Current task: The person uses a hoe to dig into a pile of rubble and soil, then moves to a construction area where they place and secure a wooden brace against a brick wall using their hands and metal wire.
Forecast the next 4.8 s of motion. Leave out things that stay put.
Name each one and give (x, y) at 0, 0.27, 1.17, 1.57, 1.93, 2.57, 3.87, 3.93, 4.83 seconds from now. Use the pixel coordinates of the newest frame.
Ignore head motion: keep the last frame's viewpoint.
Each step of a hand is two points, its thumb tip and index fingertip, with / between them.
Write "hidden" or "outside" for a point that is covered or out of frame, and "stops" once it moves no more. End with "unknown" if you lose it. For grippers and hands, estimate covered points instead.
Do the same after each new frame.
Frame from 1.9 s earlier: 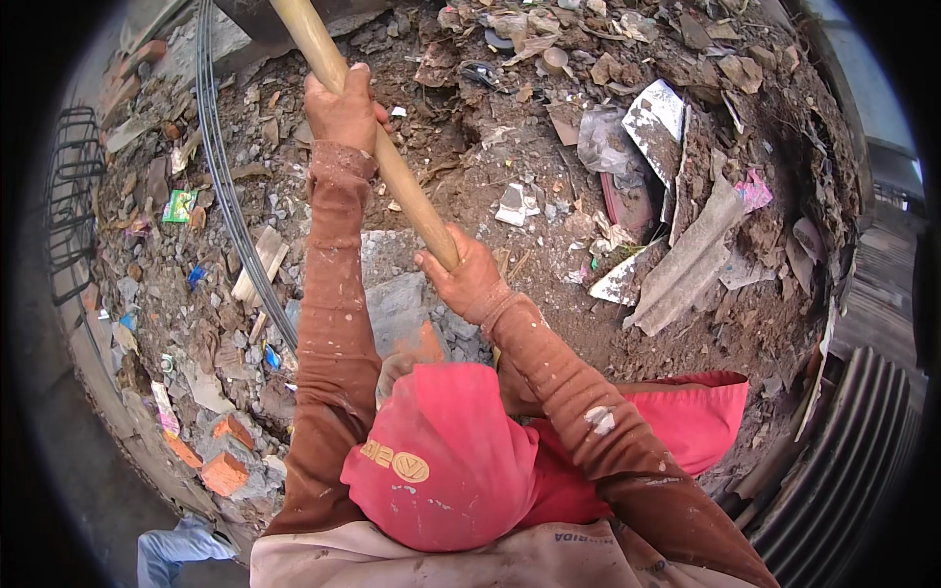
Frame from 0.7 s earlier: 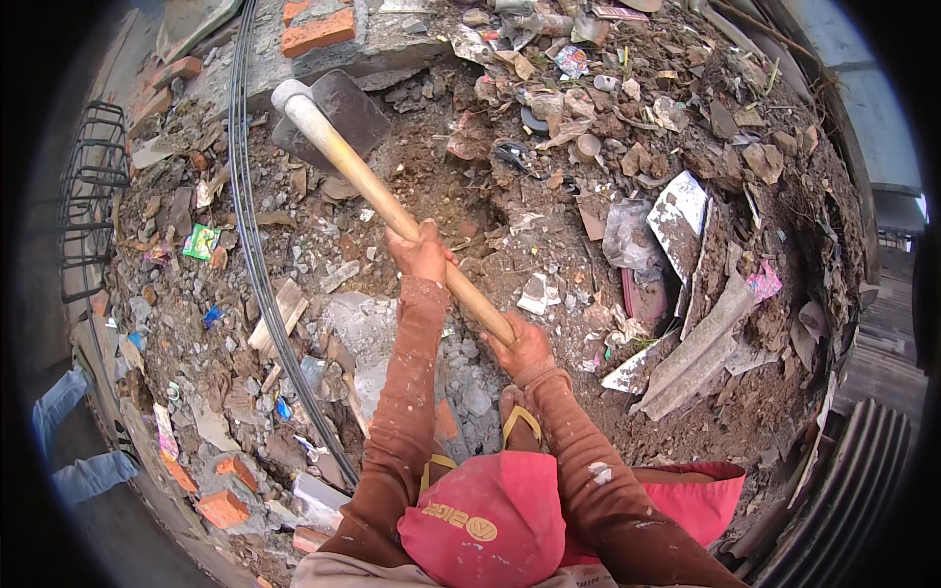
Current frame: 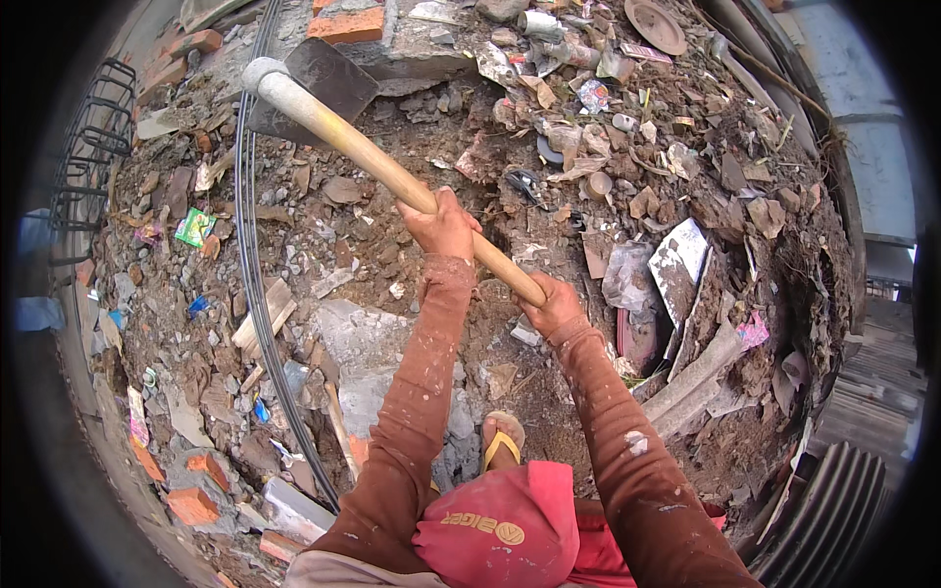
wooden-handled hoe: (375, 162) (439, 176) (392, 218) (417, 125) (405, 187) (389, 210) (417, 212) (417, 195) (424, 146)
left hand: (444, 188)/(419, 181) (473, 182)/(464, 183) (442, 264)/(427, 257) (457, 142)/(441, 142) (458, 222)/(439, 213) (434, 261)/(419, 249) (455, 266)/(447, 255) (450, 241)/(442, 232) (466, 169)/(460, 169)
right hand: (514, 297)/(517, 283) (507, 294)/(516, 279) (466, 384)/(478, 371) (514, 242)/(520, 230) (500, 334)/(510, 320) (462, 375)/(472, 365) (450, 381)/(459, 371) (451, 367)/(460, 359) (499, 274)/(503, 260)

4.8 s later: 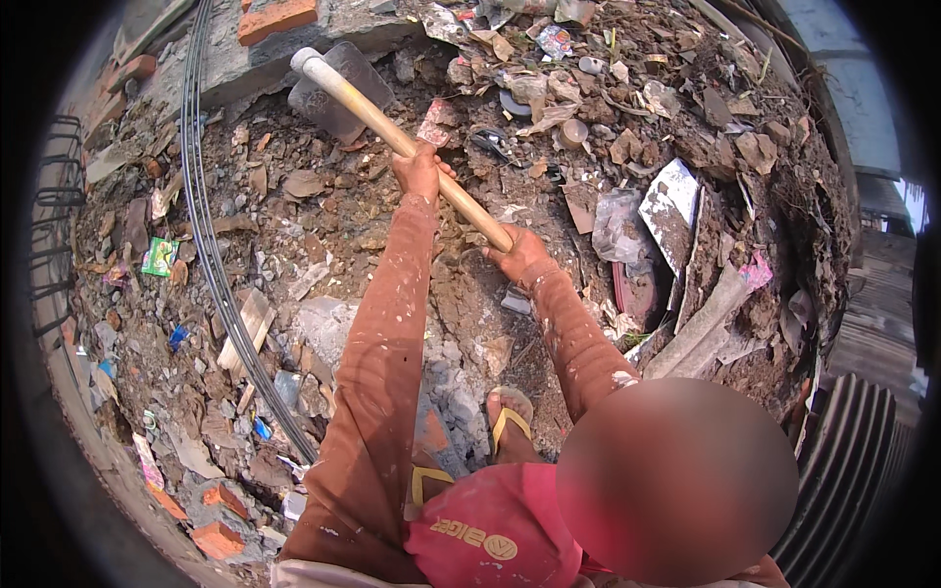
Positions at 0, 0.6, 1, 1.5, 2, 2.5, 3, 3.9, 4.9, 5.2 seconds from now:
wooden-handled hoe: (382, 128) (398, 179) (414, 139) (441, 243) (627, 278) (749, 562) (697, 340) (370, 148) (335, 181) (329, 190)
left hand: (432, 145)/(425, 146) (430, 211)/(423, 209) (430, 166)/(413, 166) (433, 267)/(427, 277) (511, 178)/(506, 191) (805, 572)/(794, 571) (694, 410)/(660, 409) (352, 202)/(346, 181) (330, 230)/(320, 207) (336, 225)/(328, 217)
right hand: (484, 253)/(487, 237) (435, 342)/(447, 325) (428, 279)/(439, 270) (463, 392)/(478, 383) (755, 467)/(735, 442) unknown

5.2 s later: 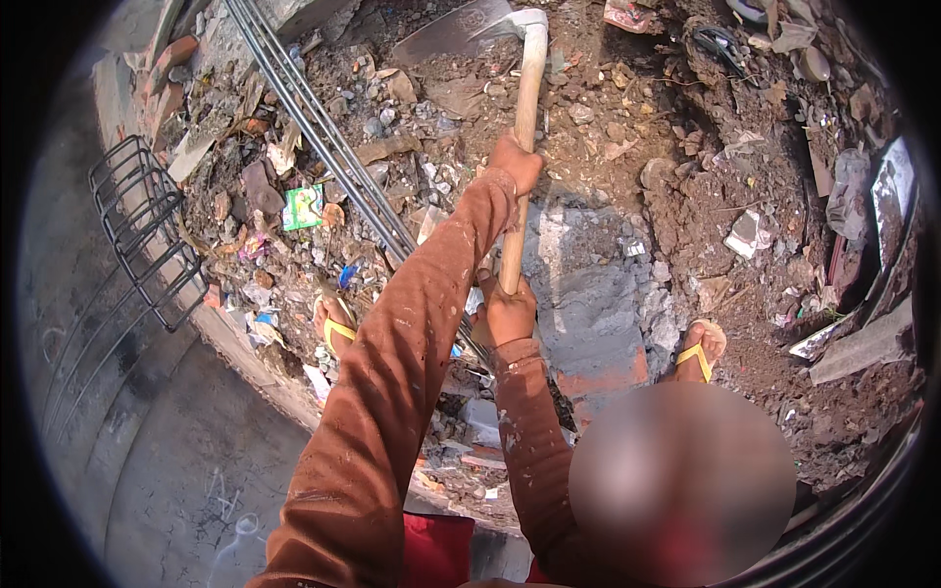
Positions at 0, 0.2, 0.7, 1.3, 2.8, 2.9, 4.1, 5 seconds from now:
wooden-handled hoe: (526, 118) (535, 155) (486, 85) (551, 177) (692, 131) (693, 144) (745, 553) (742, 178)
left hand: (542, 158)/(527, 145) (546, 217)/(533, 194) (508, 121)/(482, 115) (567, 210)/(562, 214) (713, 177)/(701, 174) (724, 214)/(707, 204) outside (784, 275)/(767, 261)
right hand: (482, 285)/(487, 279) (481, 343)/(492, 337) (497, 253)/(513, 248) (521, 393)/(534, 390) (731, 274)/(720, 272) (735, 308)/(722, 304) outside (747, 422)/(758, 400)

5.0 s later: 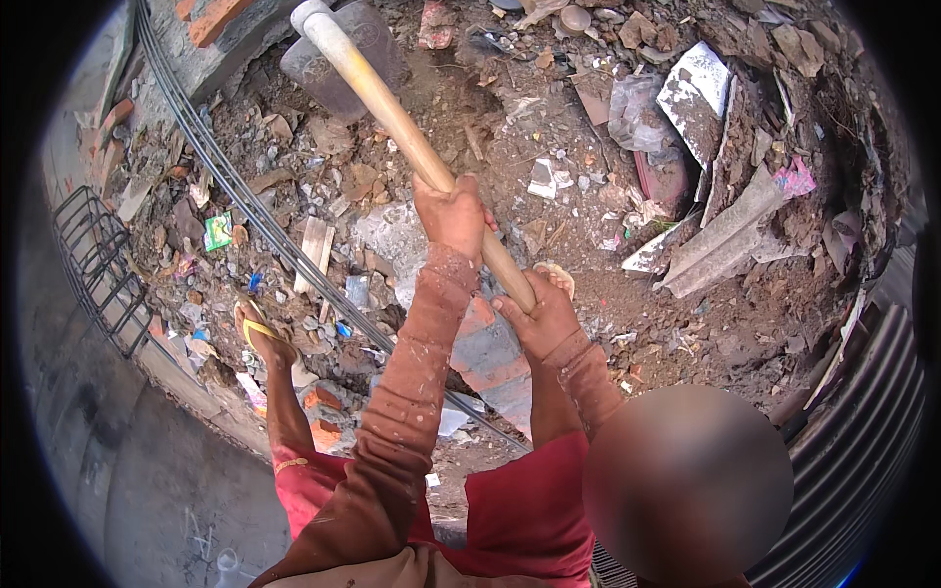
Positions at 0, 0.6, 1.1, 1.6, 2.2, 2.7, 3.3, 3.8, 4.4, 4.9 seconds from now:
wooden-handled hoe: (400, 129) (332, 134) (399, 152) (433, 119) (394, 167) (391, 152) (396, 185) (423, 177) (423, 173) (416, 87)
left hand: (474, 178)/(456, 173) (399, 171)/(384, 170) (459, 188)/(452, 187) (490, 136)/(480, 137) (458, 179)/(456, 181) (454, 185)/(442, 184) (457, 232)/(445, 230) (466, 230)/(458, 223) (475, 228)/(464, 223) (447, 103)/(443, 104)
right hand: (497, 303)/(512, 286) (436, 264)/(446, 252) (477, 293)/(488, 270) (506, 262)/(517, 242) (487, 290)/(493, 259) (485, 303)/(491, 279) (473, 348)/(479, 328) (452, 339)/(464, 320) (483, 332)/(489, 308) (468, 183)/(473, 170)

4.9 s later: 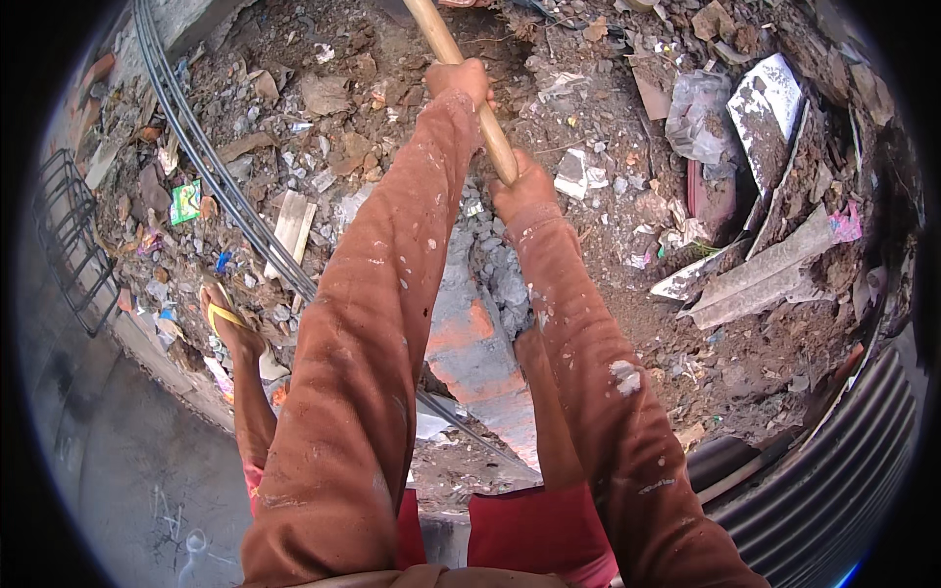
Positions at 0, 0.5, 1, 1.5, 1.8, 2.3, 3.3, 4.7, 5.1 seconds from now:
wooden-handled hoe: (445, 51) (414, 126) (292, 124) (624, 493) (590, 465) (392, 98) (643, 514) (309, 181) (639, 554)
left hand: (482, 78)/(475, 78) (444, 180)/(444, 188) (368, 124)/(372, 125) (666, 550)/(657, 538) (647, 521)/(629, 507) (407, 151)/(383, 138) (675, 575)/(668, 557) (386, 173)/(386, 184) outside
right hand: (495, 181)/(503, 166) (410, 324)/(431, 305) (305, 294)/(343, 281) outside outside (392, 226)/(399, 241) outside (362, 434)/(382, 410) outside

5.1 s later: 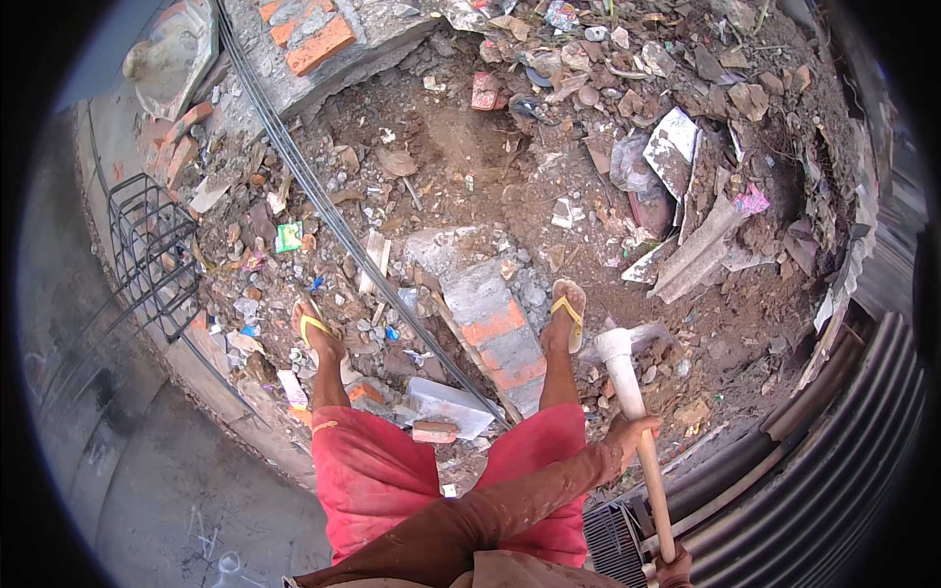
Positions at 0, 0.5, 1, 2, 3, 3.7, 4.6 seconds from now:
wooden-handled hoe: (634, 412) (205, 543) hidden hidden hidden (483, 24) (460, 49)
left hand: (656, 418)/(649, 414) (165, 478)/(175, 491) (92, 502)/(97, 511) unknown
right hand: (659, 553)/(665, 541) outside unknown

